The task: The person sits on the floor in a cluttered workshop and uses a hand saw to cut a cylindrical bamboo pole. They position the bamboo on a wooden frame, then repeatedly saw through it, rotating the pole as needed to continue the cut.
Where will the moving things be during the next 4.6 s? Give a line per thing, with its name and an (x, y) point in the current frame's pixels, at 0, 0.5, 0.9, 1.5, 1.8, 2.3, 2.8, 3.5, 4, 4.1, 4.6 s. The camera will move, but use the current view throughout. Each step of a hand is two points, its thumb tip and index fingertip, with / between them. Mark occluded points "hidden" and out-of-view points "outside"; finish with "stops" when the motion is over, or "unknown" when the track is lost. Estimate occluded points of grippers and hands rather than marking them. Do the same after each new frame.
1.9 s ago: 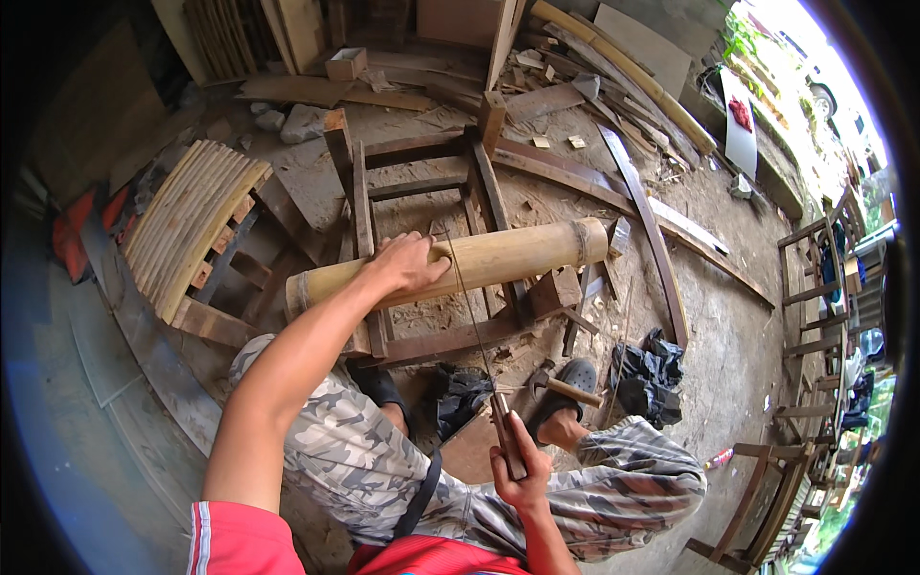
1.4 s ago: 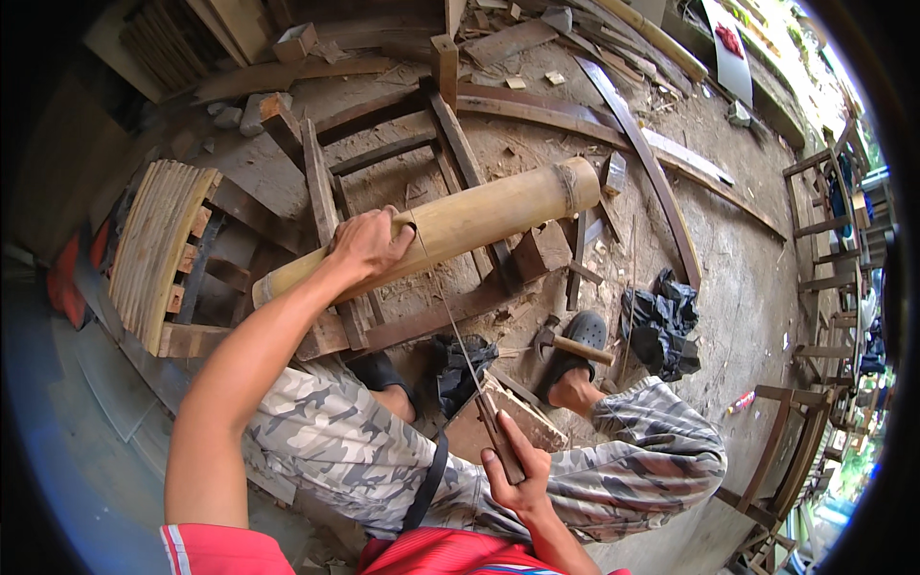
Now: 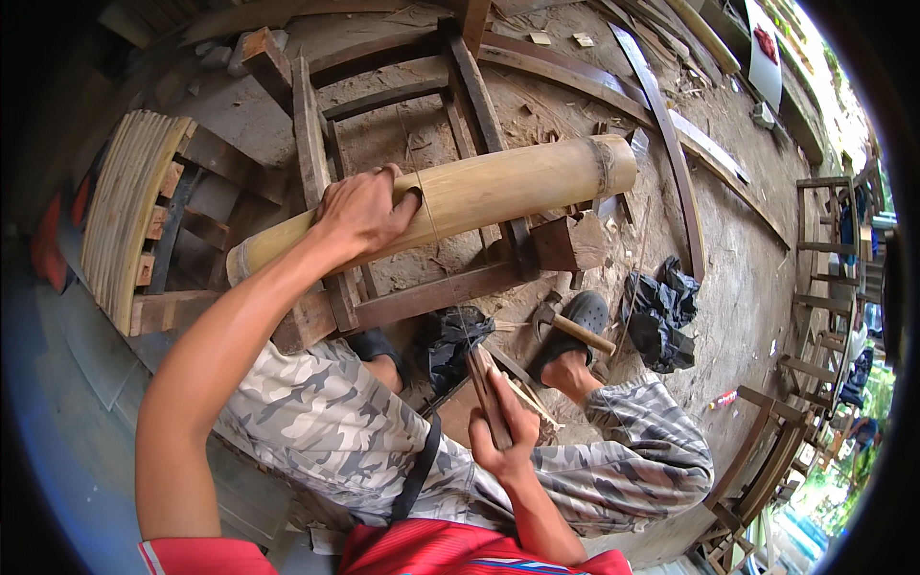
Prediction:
hand saw with wooden handle: (457, 309) (451, 301) (443, 267) (460, 313) (437, 221) (431, 225) (430, 232) (463, 298) (462, 305) (441, 242) (443, 228)
left hand: (407, 194)/(385, 177) (402, 197)/(379, 179) (401, 195)/(385, 178) (411, 189)/(384, 183) (411, 193)/(381, 183) (406, 196)/(378, 183) (401, 194)/(378, 183) (411, 200)/(388, 190) (406, 195)/(387, 190) (408, 197)/(383, 193) (404, 254)/(379, 174)
right hand: (478, 412)/(491, 363) (479, 412)/(492, 363) (461, 377)/(476, 319) (484, 425)/(496, 378) (460, 334)/(477, 277) (451, 342)/(467, 282) (451, 350)/(467, 290) (485, 416)/(500, 365) (481, 421)/(497, 368) (464, 365)/(483, 301) (469, 347)/(484, 284)

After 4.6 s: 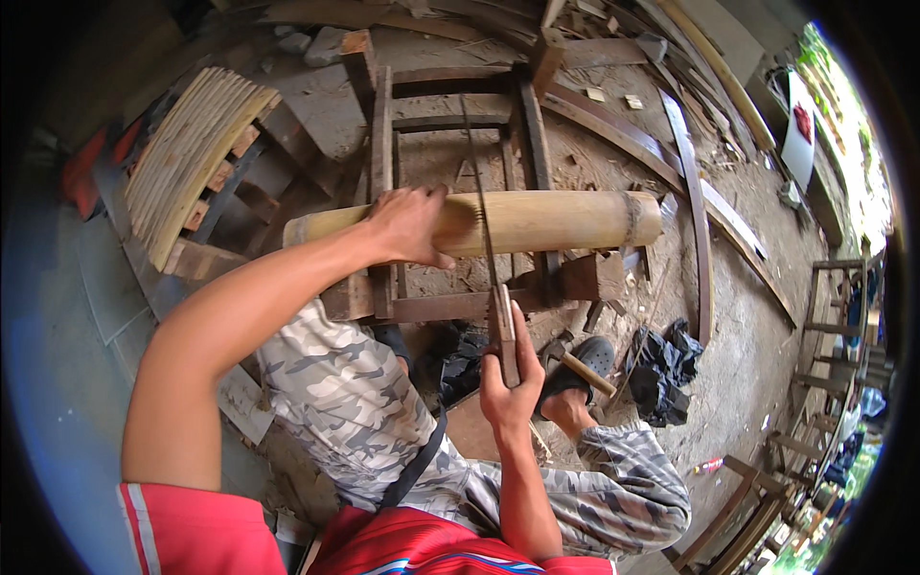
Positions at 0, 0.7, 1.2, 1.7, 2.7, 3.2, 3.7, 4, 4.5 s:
hand saw with wooden handle: (489, 247) (486, 223) (482, 217) (485, 211) (484, 194) (484, 205) (486, 235) (483, 330) (487, 334)
right hand: (491, 355)/(515, 302) (486, 333)/(511, 280) (484, 326)/(506, 275) (483, 316)/(506, 265) (486, 307)/(510, 256) (483, 320)/(509, 267) (482, 345)/(509, 292) (479, 444)/(504, 396) (489, 451)/(511, 403)

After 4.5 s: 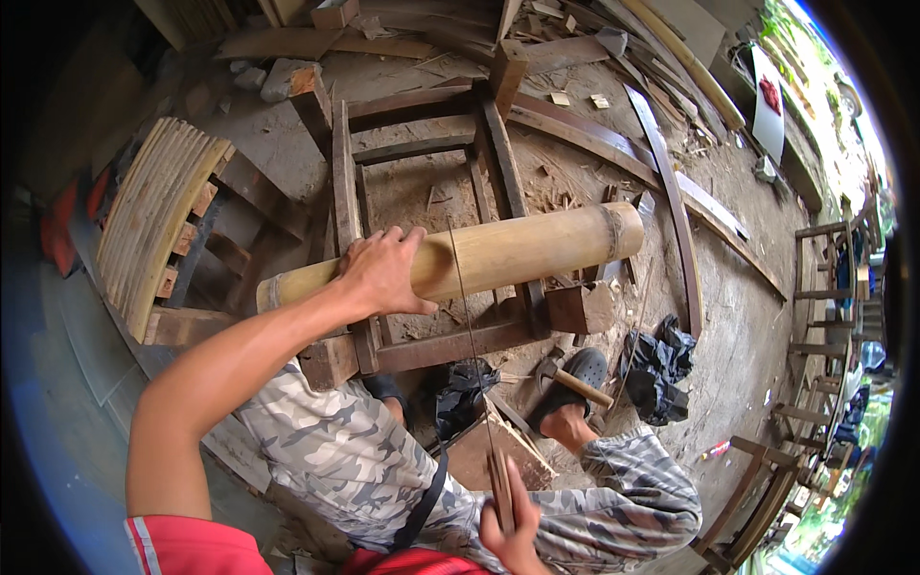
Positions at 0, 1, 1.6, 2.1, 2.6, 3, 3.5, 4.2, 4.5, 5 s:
thick bamboo pole: (453, 263) (459, 257) (459, 258) (460, 258) (460, 256) (463, 252) (470, 247) (454, 263) (461, 262) (464, 270)
hand saw with wooden handle: (479, 374) (486, 356) (498, 387) (489, 374) (477, 324) (467, 266) (461, 236) (483, 352) (474, 289) (475, 261)
right hand: (494, 488)/(511, 441) (496, 471)/(514, 411) (513, 510)/(535, 449) (502, 491)/(524, 430) (485, 434)/(510, 375) (468, 378)/(494, 319) (467, 347)/(490, 288) (498, 461)/(513, 414) (488, 398)/(507, 343) (483, 375)/(503, 315)

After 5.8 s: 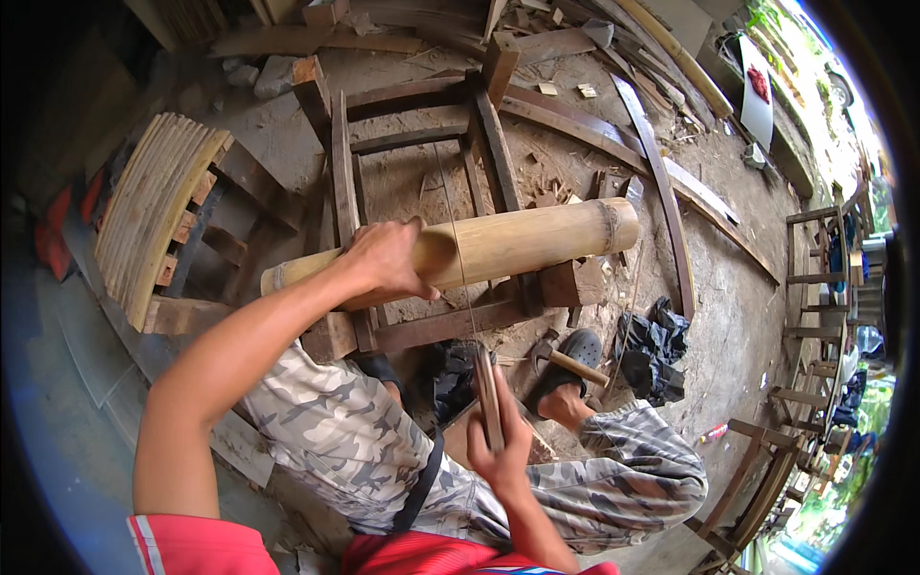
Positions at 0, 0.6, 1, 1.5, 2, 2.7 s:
thick bamboo pole: (453, 253) (453, 247) (469, 236) (456, 240) (449, 238) (447, 248)
hand saw with wooden handle: (469, 302) (463, 325) (451, 241) (460, 243) (460, 240) (484, 341)
left hand: (429, 298)/(408, 235) (417, 291)/(403, 225) (420, 290)/(401, 218) (427, 285)/(406, 226) (424, 202)/(398, 214) (415, 224)/(405, 228)
right hand: (476, 417)/(500, 365) (472, 432)/(492, 376) (447, 333)/(473, 276) (464, 323)/(483, 270) (468, 327)/(487, 272) (497, 451)/(518, 402)

